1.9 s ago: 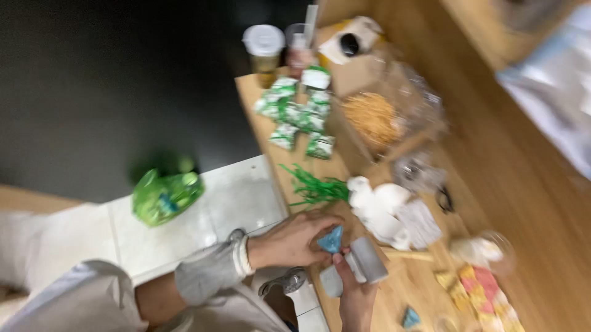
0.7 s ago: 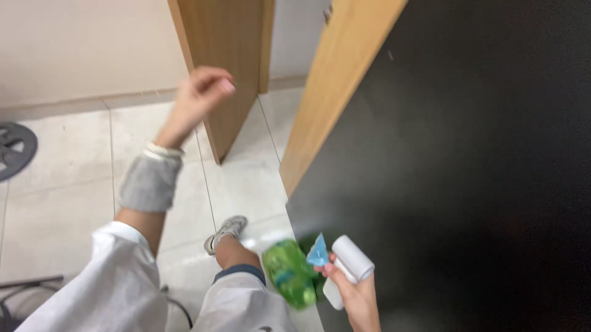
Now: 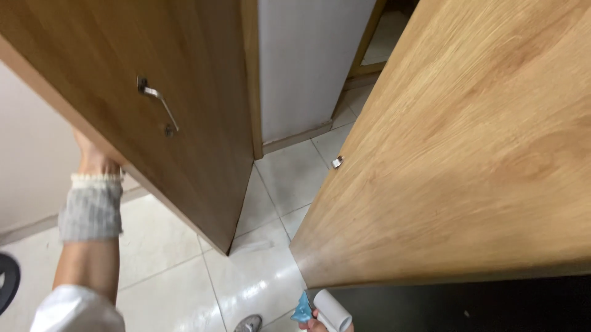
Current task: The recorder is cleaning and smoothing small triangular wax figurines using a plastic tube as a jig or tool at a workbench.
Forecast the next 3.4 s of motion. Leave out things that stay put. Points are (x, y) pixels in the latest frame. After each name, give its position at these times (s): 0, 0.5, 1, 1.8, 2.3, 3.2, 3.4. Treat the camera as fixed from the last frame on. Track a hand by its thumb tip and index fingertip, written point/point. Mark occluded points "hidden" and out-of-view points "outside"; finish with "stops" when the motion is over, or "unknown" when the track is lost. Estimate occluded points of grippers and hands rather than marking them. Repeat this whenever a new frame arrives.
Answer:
blue triangular wax figurine: (302, 310) (299, 281) (279, 205) (304, 223) (323, 237) outside outside
grey tube-shaped handheld fan: (331, 312) (326, 292) (291, 199) (319, 227) (340, 248) hidden hidden
wooden door with metal handle: (162, 106) (263, 93) (297, 103) (294, 101) (300, 89) hidden hidden
left hand: (92, 100)/(109, 90) (244, 108)/(258, 136) (320, 126)/(310, 112) (332, 148)/(314, 140) (322, 166)/(312, 152) outside unknown
right hand: (314, 318)/(316, 312) (307, 294)/(312, 284) (287, 211)/(308, 181) (303, 197)/(325, 177) (329, 250)/(345, 234) unknown

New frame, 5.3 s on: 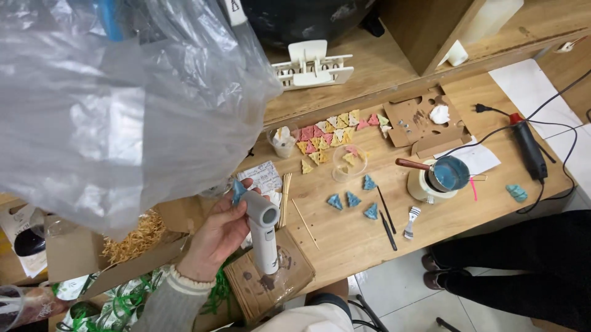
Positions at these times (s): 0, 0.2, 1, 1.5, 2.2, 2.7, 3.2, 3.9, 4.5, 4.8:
blue triangular wax figurine: (237, 192) (249, 170) (312, 263) (330, 282) (341, 254) (349, 253) (350, 253) (347, 263) stops
grey tube-shaped handheld fan: (262, 226) (278, 205) (350, 282) (380, 300) (423, 296) (421, 286) (419, 272) (412, 292) (417, 289) (414, 277)
left hand: (243, 201)/(251, 183) (258, 182)/(263, 165) (322, 271)/(315, 248) (345, 290)/(329, 263) (329, 251)/(339, 242) (339, 247)/(350, 241) (343, 245)/(347, 227) (340, 256)/(347, 240) (333, 254)/(348, 235) (323, 256)/(343, 232)

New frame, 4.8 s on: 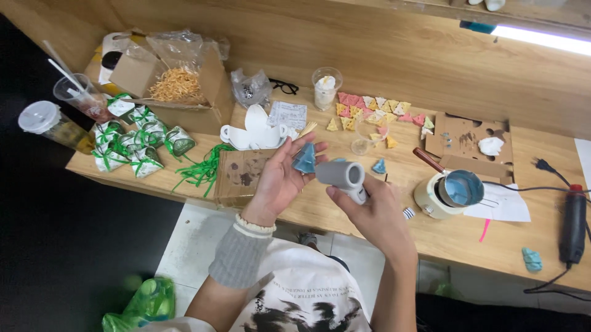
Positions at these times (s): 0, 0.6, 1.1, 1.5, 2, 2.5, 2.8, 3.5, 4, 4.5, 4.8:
blue triangular wax figurine: (305, 160) (308, 153) (310, 154) (319, 158) (323, 167) (320, 164) (309, 156) (311, 158) (319, 166) (327, 182) (324, 184)
grey tube-shaped handheld fan: (344, 177) (351, 170) (351, 168) (358, 169) (363, 172) (359, 172) (334, 186) (334, 181) (361, 166) (361, 172) (357, 173)
left hand: (286, 138)/(314, 135) (296, 153)/(311, 130) (297, 154)/(315, 131) (318, 171)/(326, 132) (321, 167)/(329, 144) (318, 167)/(325, 140) (303, 150)/(310, 135) (301, 150)/(314, 137) (313, 159)/(323, 144) (324, 175)/(331, 164) (322, 177)/(328, 166)
right hand: (331, 191)/(341, 182) (337, 180)/(345, 174) (336, 178)/(345, 171) (336, 170)/(338, 162) (336, 172)/(339, 162) (333, 172)/(337, 162) (317, 201)/(328, 187) (320, 192)/(332, 181) (335, 173)/(339, 161) (335, 177)/(341, 168) (334, 180)/(339, 168)

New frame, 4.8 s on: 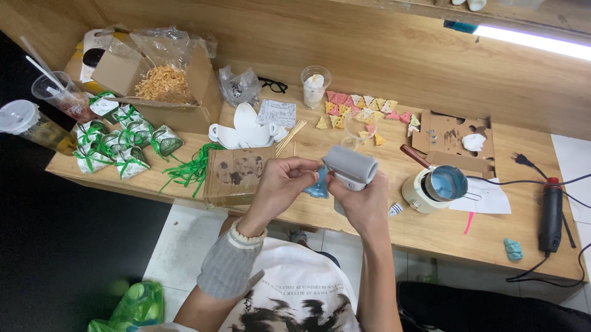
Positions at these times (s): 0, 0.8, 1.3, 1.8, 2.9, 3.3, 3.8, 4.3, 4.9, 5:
blue triangular wax figurine: (318, 184) (313, 175) (318, 162) (329, 166) (262, 153) (268, 155) (292, 167) (303, 173) stops
grey tube-shaped handheld fan: (350, 172) (349, 172) (351, 172) (365, 168) (315, 158) (327, 148) (326, 186) (336, 184) (335, 186) (330, 186)
left hand: (315, 176)/(321, 165) (309, 169)/(313, 158) (308, 161)/(307, 139) (312, 159)/(318, 153) (253, 146)/(261, 147) (258, 145)/(264, 143) (280, 156)/(287, 149) (294, 162)/(300, 155) stops
right hand: (328, 179)/(332, 167) (325, 177)/(329, 169) (326, 172)/(332, 165) (339, 168)/(349, 155) (303, 173)/(309, 160) (322, 154)/(327, 143) (310, 195)/(322, 182) (322, 196)/(332, 183) stops

